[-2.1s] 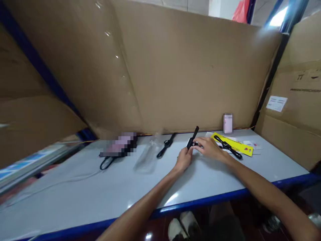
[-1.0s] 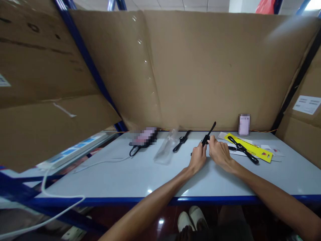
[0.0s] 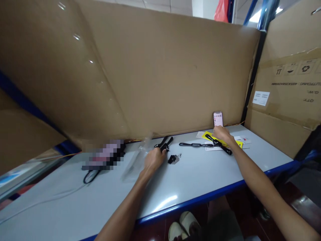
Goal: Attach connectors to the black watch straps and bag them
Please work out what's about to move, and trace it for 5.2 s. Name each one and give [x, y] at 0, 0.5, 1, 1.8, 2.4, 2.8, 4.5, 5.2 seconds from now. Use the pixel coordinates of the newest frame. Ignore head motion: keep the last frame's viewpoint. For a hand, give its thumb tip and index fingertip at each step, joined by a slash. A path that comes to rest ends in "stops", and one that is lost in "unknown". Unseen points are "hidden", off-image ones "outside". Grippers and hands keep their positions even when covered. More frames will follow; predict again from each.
black watch strap: [164, 147] [164, 146] [162, 148] [158, 152] stops
black watch strap: [196, 145] [197, 145] [189, 142] [159, 135] [169, 136] [170, 137] [181, 140] [177, 140]
small black connector: [172, 159] [172, 159] [172, 160] [172, 161] [191, 151] [193, 148] stops
left hand: [165, 149]/[162, 155] [167, 146]/[163, 149] [179, 147]/[177, 140] [162, 134]/[163, 143] [171, 137]/[171, 146] [171, 138]/[172, 145] [183, 143]/[181, 151] [179, 142]/[177, 150]
right hand: [213, 134]/[214, 134] [205, 148]/[203, 146] [196, 141]/[196, 142] [175, 163]/[167, 160] [192, 156]/[190, 152] [194, 148]/[193, 148] unknown

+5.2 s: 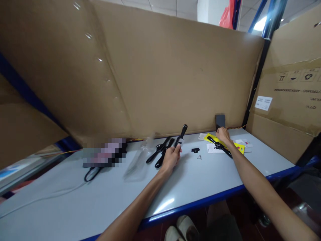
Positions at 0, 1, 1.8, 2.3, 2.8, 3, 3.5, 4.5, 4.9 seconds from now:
black watch strap: [180, 141] [175, 140] [173, 139] [177, 139] [179, 142] [184, 146] [186, 149] [186, 148] [184, 144]
small black connector: [196, 150] [196, 150] [196, 150] [195, 150] [195, 141] [190, 145] [188, 146] [188, 146] [185, 144]
left hand: [182, 143]/[180, 151] [178, 141]/[177, 149] [176, 141]/[175, 148] [180, 142]/[179, 149] [182, 144]/[181, 152] [185, 147]/[182, 155] [187, 147]/[185, 158] [188, 149]/[185, 157] [186, 146]/[184, 154]
right hand: [218, 133]/[217, 133] [216, 127]/[216, 127] [226, 123]/[223, 123] [196, 152]/[195, 147] [193, 144]/[195, 144] [189, 143]/[190, 143] [187, 145]/[189, 144] [185, 147]/[189, 147] [183, 147]/[188, 151]

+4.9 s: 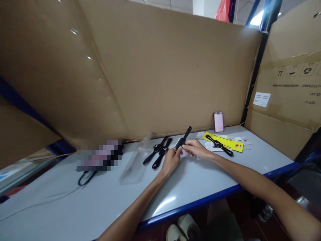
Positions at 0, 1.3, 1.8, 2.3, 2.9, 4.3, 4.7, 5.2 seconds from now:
black watch strap: [181, 143] [178, 141] [179, 141] [181, 142] [191, 154] [193, 155] [194, 157] [194, 159]
small black connector: [182, 143] [179, 142] [180, 143] [182, 144] [192, 156] [194, 157] [195, 160] [194, 162]
right hand: [181, 146]/[186, 150] [181, 148]/[183, 144] [181, 148]/[184, 145] [191, 137]/[188, 137] [191, 149]/[189, 152] [195, 150]/[193, 152] [196, 152]/[192, 154] [195, 153]/[191, 156]

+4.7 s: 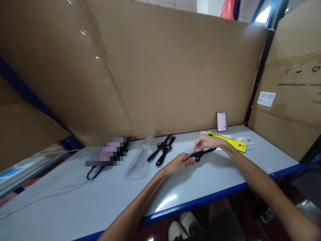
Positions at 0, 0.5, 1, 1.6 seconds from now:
black watch strap: [197, 155] [197, 157] [197, 156] [185, 141]
small black connector: [198, 158] [198, 161] [197, 160] [187, 144]
left hand: [197, 158]/[192, 166] [197, 158]/[191, 167] [197, 158]/[191, 167] [186, 144]/[184, 153]
right hand: [198, 151]/[195, 153] [198, 152]/[194, 154] [198, 151]/[194, 153] [188, 142]/[189, 146]

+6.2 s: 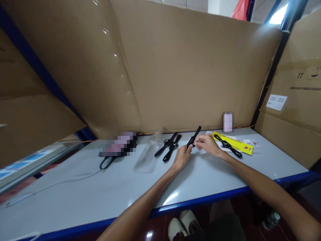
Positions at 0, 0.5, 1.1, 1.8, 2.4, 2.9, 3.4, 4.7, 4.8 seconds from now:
black watch strap: [191, 141] [192, 142] [192, 146] [193, 148] stops
small black connector: [193, 143] [193, 144] [193, 147] [194, 149] stops
right hand: [194, 144]/[195, 145] [195, 144]/[195, 146] [194, 145]/[196, 147] [197, 146]/[196, 148] [197, 148]/[195, 150] [195, 144]/[194, 147] [197, 146]/[195, 150] [197, 148]/[199, 150] [197, 148]/[200, 150]

